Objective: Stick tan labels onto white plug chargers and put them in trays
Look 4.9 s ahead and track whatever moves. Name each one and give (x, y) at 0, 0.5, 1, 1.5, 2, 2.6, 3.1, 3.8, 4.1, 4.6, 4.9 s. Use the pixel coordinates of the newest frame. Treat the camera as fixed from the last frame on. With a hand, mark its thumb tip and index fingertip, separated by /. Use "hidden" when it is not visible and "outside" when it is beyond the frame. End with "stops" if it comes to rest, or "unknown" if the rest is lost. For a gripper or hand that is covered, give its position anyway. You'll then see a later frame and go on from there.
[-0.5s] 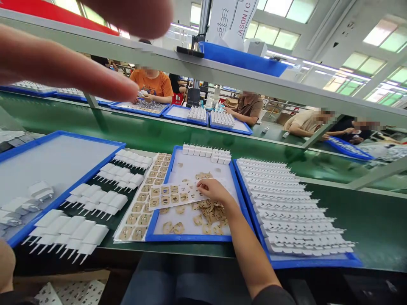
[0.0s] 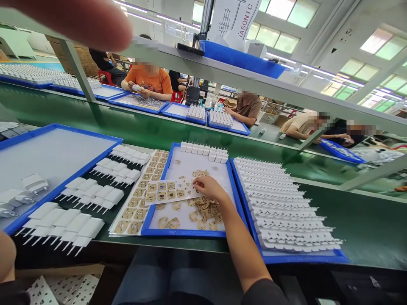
white backing strip with tan labels: (176, 190) (177, 189) (186, 188) (193, 182) (194, 178) (194, 177) (194, 183) (199, 184) stops
white plug charger: (183, 147) (183, 147) (183, 147) (183, 147) (183, 147) (183, 147) (183, 147) (183, 146) (201, 164) (196, 167) (200, 170)
tan label: hidden hidden hidden hidden hidden (189, 181) (204, 168) (200, 170) (204, 174) (201, 173) (200, 171)
right hand: (196, 187)/(193, 186) (195, 184)/(192, 183) (194, 180)/(192, 176) (203, 174)/(201, 170) (194, 181)/(189, 180) (192, 183)/(189, 184) (210, 165)/(209, 165) (204, 168)/(204, 169) stops

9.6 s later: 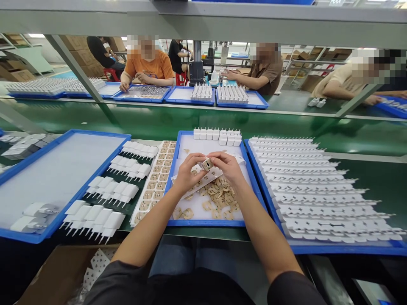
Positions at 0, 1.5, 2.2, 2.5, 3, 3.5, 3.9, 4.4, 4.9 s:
white plug charger: (205, 164) (194, 156) hidden hidden hidden hidden hidden hidden hidden
tan label: hidden hidden hidden hidden hidden hidden (197, 178) (201, 166) (206, 160)
left hand: (207, 170)/(207, 160) (199, 161)/(195, 152) (66, 181)/(44, 182) (72, 183)/(53, 182) (190, 172)/(191, 165) (193, 173)/(194, 163) (190, 171)/(192, 161) (196, 138)/(195, 125) (200, 139)/(196, 131)
right hand: (211, 158)/(208, 157) (211, 179)/(212, 181) (206, 172)/(207, 172) (202, 167)/(200, 163) (207, 165)/(202, 162) (196, 172)/(192, 171) (200, 170)/(198, 170) (207, 164)/(205, 164) (212, 157)/(212, 157)

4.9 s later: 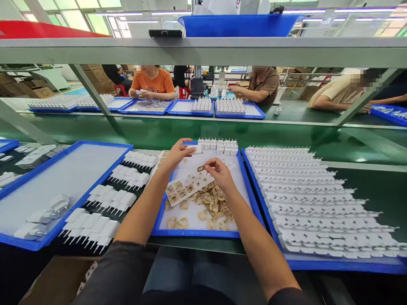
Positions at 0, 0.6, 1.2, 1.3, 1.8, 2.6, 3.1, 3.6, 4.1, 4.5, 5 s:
white plug charger: (196, 149) (193, 173) (193, 174) (192, 174) (193, 177) (194, 178) (195, 179) (189, 171) (112, 171) (50, 213) hidden
tan label: (201, 169) (200, 173) (194, 174) (194, 174) (195, 176) (195, 180) (196, 179) (203, 172) hidden hidden hidden
left hand: (196, 149)/(193, 141) (198, 178)/(196, 167) (199, 179)/(197, 170) (199, 179)/(197, 170) (199, 178)/(197, 171) (197, 178)/(194, 173) (199, 179)/(194, 173) (196, 175)/(189, 167) (115, 173)/(103, 172) (62, 199)/(47, 204) (168, 182)/(166, 172)
right hand: (206, 166)/(206, 166) (203, 169)/(205, 168) (199, 170)/(202, 170) (199, 170)/(202, 170) (198, 171)/(201, 171) (197, 173)/(198, 172) (200, 173)/(197, 172) (203, 177)/(203, 177) (199, 181)/(203, 184) (198, 180)/(198, 178) (198, 179)/(197, 172)

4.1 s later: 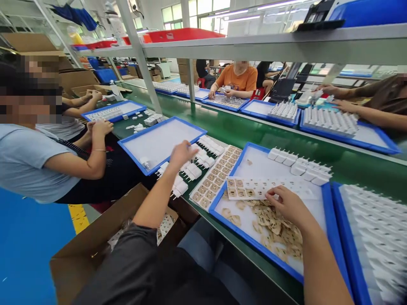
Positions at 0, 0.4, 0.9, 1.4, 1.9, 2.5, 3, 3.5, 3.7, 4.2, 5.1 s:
white plug charger: (193, 148) (153, 159) hidden hidden hidden hidden hidden hidden hidden hidden hidden
white plug charger: (274, 154) (274, 154) (274, 154) (274, 154) (274, 154) (274, 154) (274, 154) (274, 154) (274, 154) (281, 158) (277, 178)
tan label: hidden hidden hidden hidden hidden (259, 188) (261, 187) (273, 185) (284, 180) (276, 184) (282, 188)
left hand: (197, 151)/(189, 147) (161, 154)/(154, 153) (233, 178)/(231, 168) (251, 178)/(247, 177) (257, 179)/(249, 177) (257, 186)/(257, 178) (254, 191)/(256, 181) (248, 189)/(251, 180) (243, 177)/(244, 169) (279, 161)/(284, 152) (275, 184)/(279, 173)
right hand: (266, 193)/(267, 198) (264, 191)/(262, 190) (261, 190)/(260, 182) (262, 188)/(260, 179) (259, 190)/(254, 187) (265, 188)/(262, 187) (264, 191)/(261, 185) (277, 184)/(273, 183) (291, 181)/(288, 179) (283, 183)/(280, 180) (292, 185)/(293, 184)

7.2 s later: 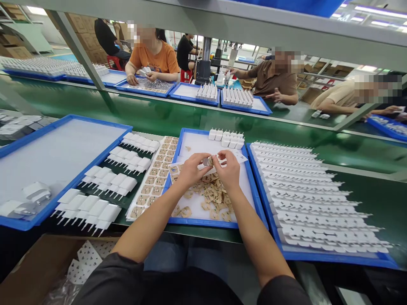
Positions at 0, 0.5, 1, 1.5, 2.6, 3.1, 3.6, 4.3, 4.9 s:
white plug charger: (207, 161) (210, 158) (210, 160) (212, 161) (37, 184) (42, 185) stops
left hand: (211, 166)/(212, 156) (213, 165)/(210, 155) (211, 166)/(215, 159) (214, 169)/(213, 158) (66, 157)/(42, 157) (123, 157)/(114, 158) (177, 165)/(173, 164) (187, 168)/(184, 166) (195, 163)/(194, 169)
right hand: (217, 156)/(219, 155) (215, 157)/(214, 155) (216, 158)/(217, 158) (217, 156)/(216, 155) (205, 175)/(205, 178) (202, 169)/(199, 164) (197, 172)/(193, 170) (194, 174)/(190, 172) (198, 171)/(193, 172)

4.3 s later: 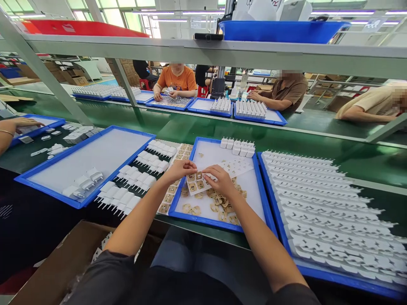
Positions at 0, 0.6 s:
left hand: (199, 171)/(196, 169) (206, 166)/(205, 172)

